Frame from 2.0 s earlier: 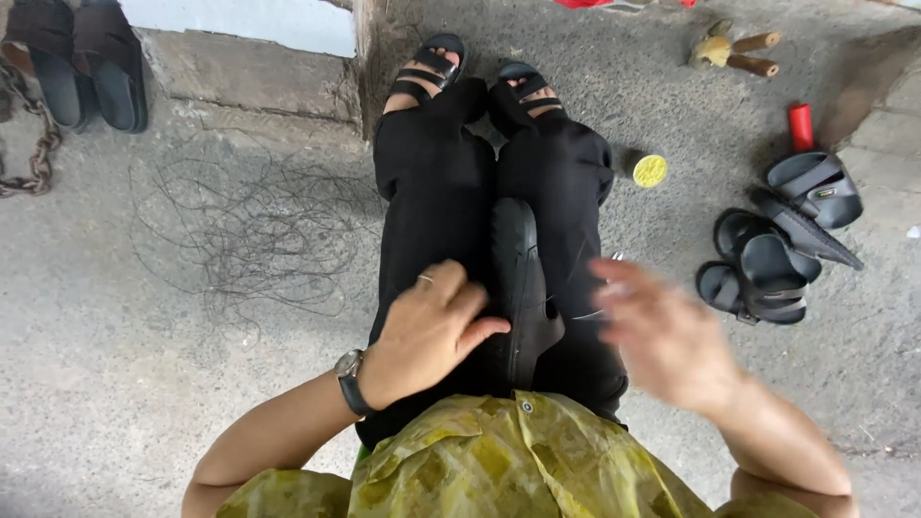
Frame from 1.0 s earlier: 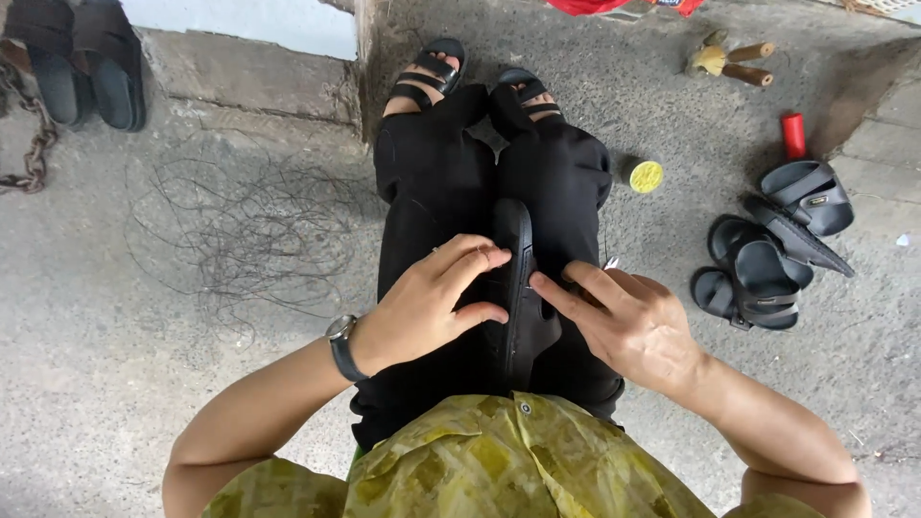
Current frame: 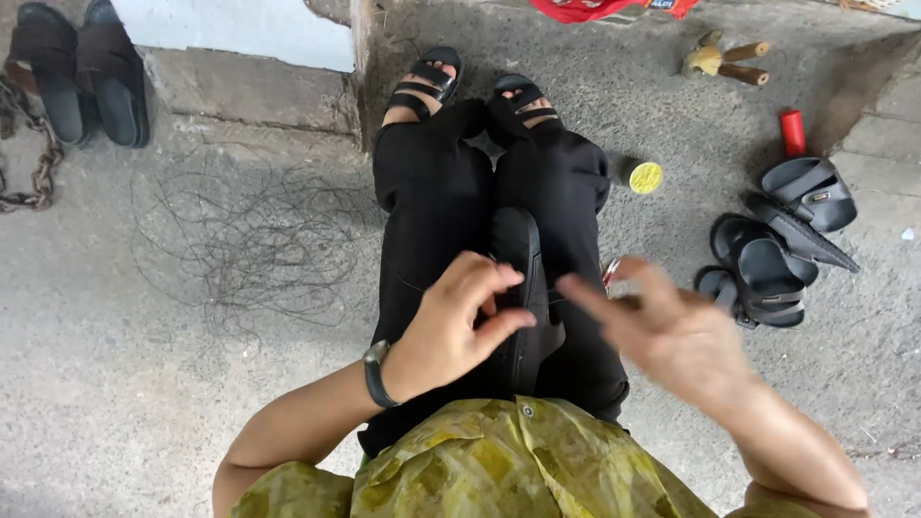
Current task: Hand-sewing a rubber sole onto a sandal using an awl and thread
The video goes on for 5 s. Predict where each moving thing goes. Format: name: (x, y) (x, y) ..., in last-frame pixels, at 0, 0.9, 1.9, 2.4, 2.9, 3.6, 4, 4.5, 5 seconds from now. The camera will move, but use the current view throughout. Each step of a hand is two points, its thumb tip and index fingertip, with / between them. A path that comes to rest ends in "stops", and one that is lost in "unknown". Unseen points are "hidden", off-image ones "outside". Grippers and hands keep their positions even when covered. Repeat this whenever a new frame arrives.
black sandal with stitched rubber sole: (524, 301) (519, 298) (519, 300) (520, 298) (519, 287) (520, 271) (523, 276) (529, 270) (529, 270)
wooden-handled sewing awl: (619, 301) (580, 326) (578, 289) (544, 286) (577, 280) hidden hidden (599, 312) (581, 262)
black sewing thread: (554, 292) hidden hidden hidden hidden (415, 254) (415, 260) (556, 276) (479, 211)
left hand: (523, 309)/(517, 273) (511, 325)/(484, 296) (519, 304)/(512, 260) (499, 301)/(479, 296) (516, 303)/(507, 263) (524, 296)/(514, 303) (527, 307)/(513, 314) (502, 255)/(520, 283) (447, 153)/(444, 116)
right hand: (614, 305)/(572, 283) (596, 326)/(587, 304) (584, 294)/(537, 278) (553, 298)/(540, 284) (580, 293)/(550, 271) (732, 264)/(717, 257) (603, 312)/(578, 302) (577, 306)/(556, 299) (595, 269)/(550, 254)

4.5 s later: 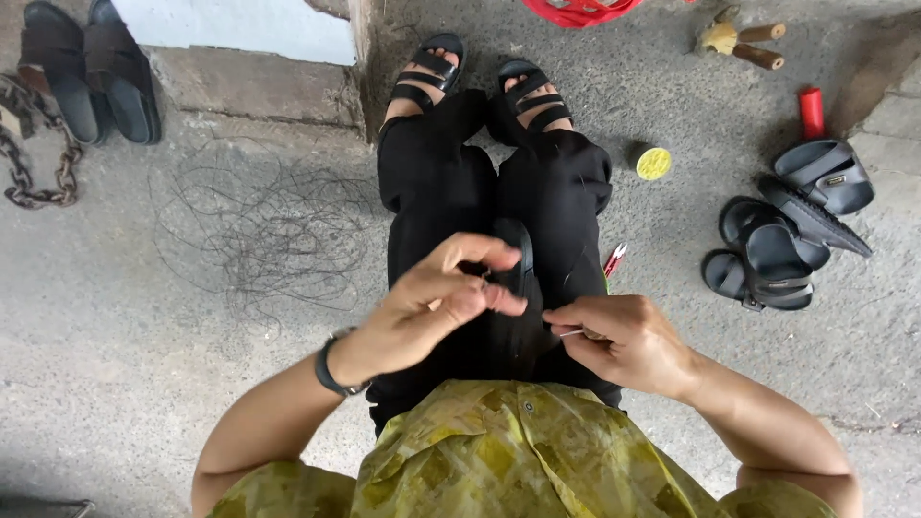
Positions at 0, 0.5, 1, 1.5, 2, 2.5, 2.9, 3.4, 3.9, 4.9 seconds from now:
wooden-handled sewing awl: (587, 332) (570, 288) (560, 289) (541, 294) (630, 300) (741, 307) (596, 326) (572, 283) (569, 281) (602, 293)
black sewing thread: (544, 305) (473, 244) hidden hidden hidden (420, 291) (547, 314) (475, 250) hidden hidden
left hand: (489, 298)/(508, 318) (442, 188)/(438, 155) (518, 312)/(504, 268) (488, 327)/(494, 324) (529, 302)/(541, 277) (528, 333)/(513, 331) (501, 307)/(509, 323) (425, 156)/(415, 157) (515, 301)/(502, 259) (522, 290)/(515, 265)
right hand: (567, 325)/(547, 320) (583, 294)/(541, 280) (580, 298)/(530, 283) (545, 302)/(537, 283) (644, 292)/(589, 278) (568, 332)/(561, 310) (571, 322)/(551, 310) (574, 292)/(538, 272) (578, 286)/(532, 278) (608, 295)/(561, 274)

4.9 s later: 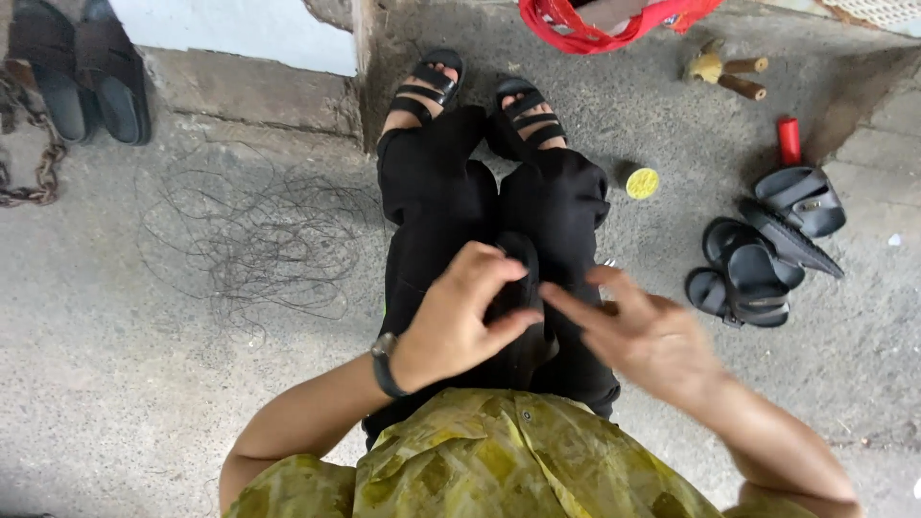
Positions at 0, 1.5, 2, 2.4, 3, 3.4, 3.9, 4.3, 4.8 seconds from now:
wooden-handled sewing awl: (604, 305) (558, 307) (582, 305) (589, 314) (599, 326) (574, 282) (583, 289) (528, 283) (541, 288)
black sewing thread: hidden (430, 297) (426, 289) (428, 291) (552, 326) (477, 236) (480, 252) (483, 265) (486, 281)
left hand: (525, 300)/(520, 275) (525, 328)/(511, 336) (523, 327)/(510, 332) (529, 337)/(516, 329) (507, 250)/(530, 283) (450, 149)/(437, 161) (521, 307)/(511, 264) (527, 304)/(512, 264) (493, 316)/(502, 303)
right hand: (610, 307)/(565, 285) (574, 315)/(558, 303) (597, 311)/(586, 284) (603, 347)/(588, 336) (567, 325)/(556, 315) (576, 293)/(546, 271) (594, 278)/(542, 276) (559, 283)/(526, 277) (549, 291)/(534, 277)

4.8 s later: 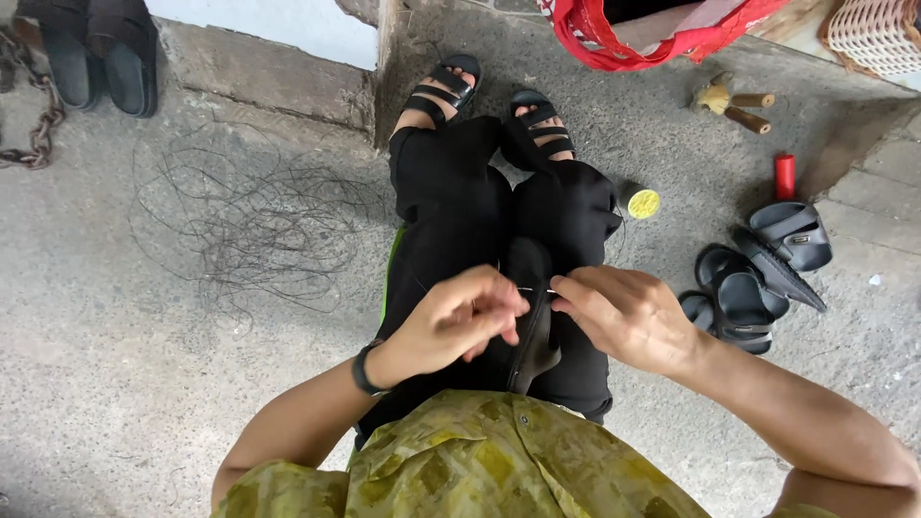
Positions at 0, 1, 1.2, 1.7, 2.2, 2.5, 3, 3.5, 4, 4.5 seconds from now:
wooden-handled sewing awl: (555, 292) (591, 313) (599, 317) (612, 332) (601, 266) (624, 262) (590, 308) (587, 304) (552, 298) (574, 307)
black sewing thread: (504, 281) hidden hidden (549, 320) (516, 230) (501, 257) (564, 281) (549, 218) stops
left hand: (507, 315)/(518, 303) (545, 323)/(532, 325) (545, 319)/(529, 326) (528, 306)/(515, 319) (518, 101)/(528, 164) (454, 161)/(455, 154) (532, 322)/(528, 270) (535, 317)/(529, 268) (538, 314)/(512, 284) (532, 334)/(527, 267)
right hand: (562, 295)/(550, 280) (667, 330)/(644, 314) (590, 327)/(587, 286) (582, 332)/(571, 331) (569, 274)/(559, 280) (614, 283)/(592, 259) (596, 313)/(552, 296) (604, 311)/(554, 293) (564, 303)/(551, 288) (576, 318)/(550, 297)

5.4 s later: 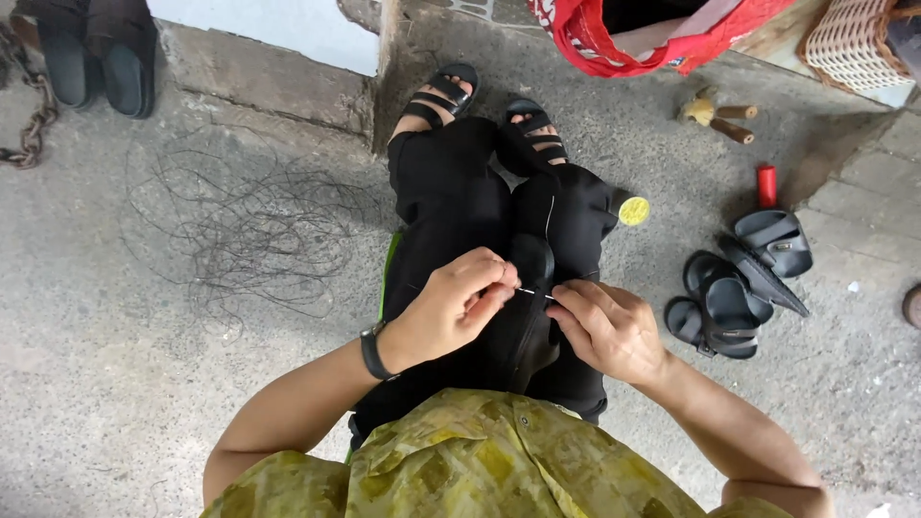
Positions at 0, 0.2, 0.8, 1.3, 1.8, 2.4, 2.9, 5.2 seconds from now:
black sandal with stitched rubber sole: (527, 314) (530, 312) (534, 312) (533, 321) (532, 322) (535, 323) (523, 323) (504, 427)
wooden-handled sewing awl: (551, 298) (554, 297) (565, 307) (575, 317) (574, 392) (628, 380) (636, 356) hidden
black sewing thread: (515, 282) (508, 266) (574, 282) (548, 230) (527, 321) (544, 329) (549, 322) hidden
left hand: (508, 289)/(513, 288) (515, 296)/(515, 274) (544, 321)/(537, 276) (535, 327)/(527, 291) (520, 312)/(501, 323) (523, 307)/(487, 287) (515, 303)/(465, 301) (530, 299)/(538, 278)
right hand: (557, 309)/(554, 289) (556, 306)/(558, 289) (663, 323)/(624, 297) (577, 309)/(564, 293) (569, 382)/(552, 387) (592, 369)/(584, 360) (600, 342)/(598, 337) unknown

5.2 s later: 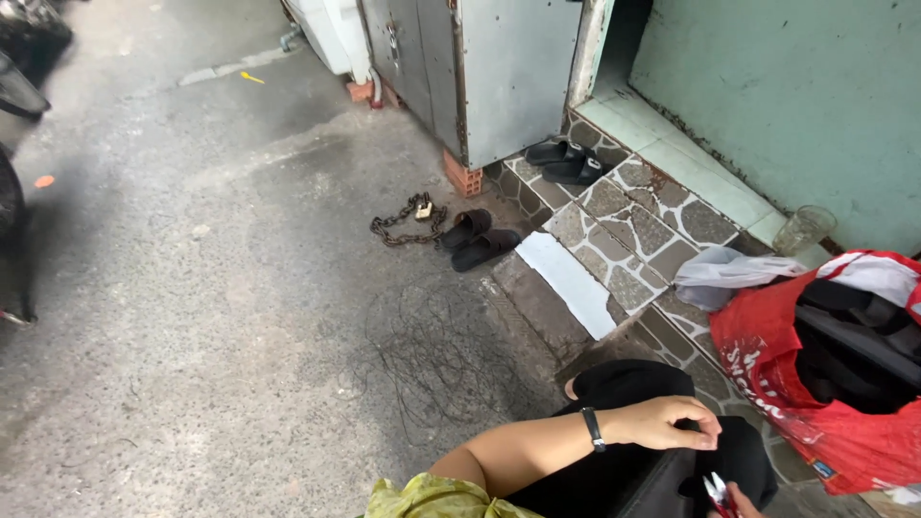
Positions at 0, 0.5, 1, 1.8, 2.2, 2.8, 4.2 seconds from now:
wooden-handled sewing awl: hidden hidden hidden (746, 515) (742, 503) (752, 502) outside
black sewing thread: hidden hidden hidden (710, 444) (713, 448) (719, 434) (689, 459)
red thread snips: hidden hidden hidden (721, 476) (721, 469) (726, 473) (779, 490)
left hand: (709, 443)/(717, 440) (709, 442)/(720, 433) (712, 442)/(723, 435) (723, 447)/(729, 441) (722, 445)/(724, 446) (726, 419)/(721, 423) (691, 464)/(685, 453)

